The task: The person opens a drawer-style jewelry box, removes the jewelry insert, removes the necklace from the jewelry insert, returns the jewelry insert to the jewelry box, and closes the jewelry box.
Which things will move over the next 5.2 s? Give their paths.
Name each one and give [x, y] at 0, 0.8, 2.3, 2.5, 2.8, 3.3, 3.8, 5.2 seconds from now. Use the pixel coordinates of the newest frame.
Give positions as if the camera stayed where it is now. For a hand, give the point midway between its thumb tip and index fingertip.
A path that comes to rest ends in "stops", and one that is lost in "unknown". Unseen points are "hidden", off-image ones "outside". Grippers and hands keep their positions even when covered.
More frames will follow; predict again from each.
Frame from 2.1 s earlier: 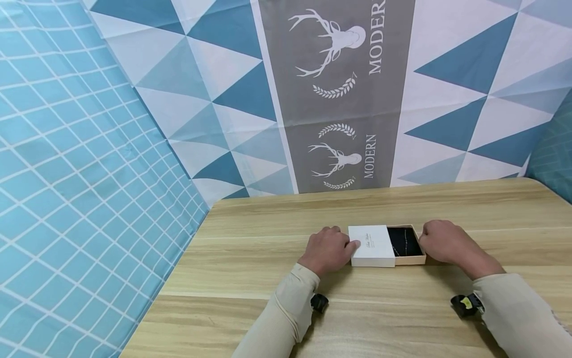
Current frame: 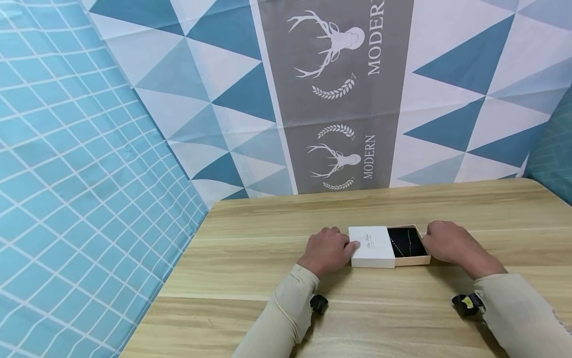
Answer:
left hand: [348, 251] [348, 245] [351, 236] stops

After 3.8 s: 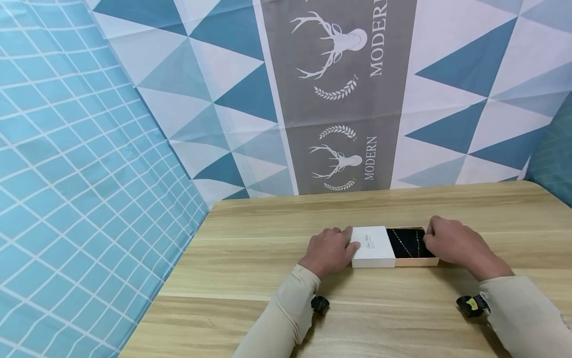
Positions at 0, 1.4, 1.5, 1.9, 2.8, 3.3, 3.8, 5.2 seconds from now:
black jewelry insert: [410, 243] [408, 243] [409, 243] [408, 244] [407, 242] [408, 238] [406, 231] [397, 221]
thin chain necklace: [410, 245] [409, 245] [410, 245] [409, 246] [408, 244] [410, 239] [408, 233] [398, 225]
right hand: [430, 242] [423, 246] [424, 248] [426, 251] [420, 243] [427, 239] [423, 231] [413, 225]

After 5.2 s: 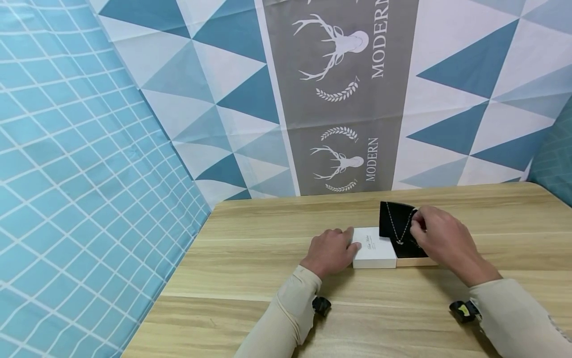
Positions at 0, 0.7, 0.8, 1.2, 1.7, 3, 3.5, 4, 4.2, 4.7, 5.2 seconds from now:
black jewelry insert: [399, 222] [394, 220] [394, 219] [391, 217] [384, 217] [377, 215] [374, 215] [371, 215] [371, 216] [374, 216] [375, 219]
thin chain necklace: [399, 226] [394, 225] [394, 224] [391, 222] [384, 221] [377, 219] [373, 219] stops
left hand: [352, 237] [353, 238] [353, 238] [353, 237] [355, 241] [368, 242] [365, 248] [365, 249] [365, 248] [362, 249] [360, 247]
right hand: [414, 226] [410, 225] [410, 224] [407, 223] [400, 223] [396, 222] [391, 222] stops

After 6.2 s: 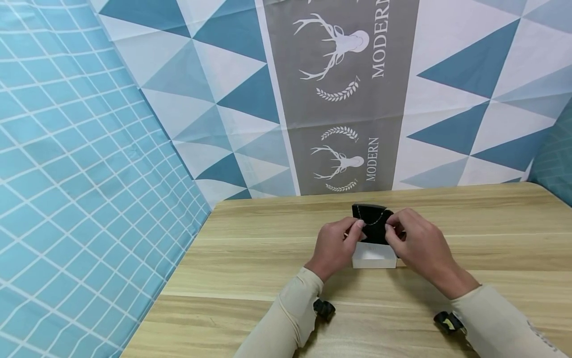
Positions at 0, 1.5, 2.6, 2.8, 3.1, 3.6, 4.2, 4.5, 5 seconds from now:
black jewelry insert: [373, 224] [369, 235] [367, 239] [365, 240] stops
left hand: [361, 227] [355, 216] [347, 207] [350, 209] [352, 210] [355, 211] [349, 209] stops
right hand: [388, 228] [381, 236] [378, 240] stops

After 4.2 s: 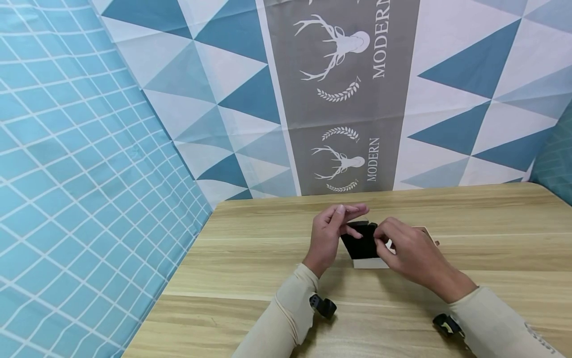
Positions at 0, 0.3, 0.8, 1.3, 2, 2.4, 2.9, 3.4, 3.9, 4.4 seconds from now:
thin chain necklace: [361, 220] [360, 220] [360, 218] [359, 219] [356, 218] [354, 217] [352, 218] [345, 217] [337, 220] [330, 222]
left hand: [349, 210] [349, 210] [348, 210] [346, 211] [341, 209] [339, 209] [338, 208] [334, 205] [324, 201] [314, 198]

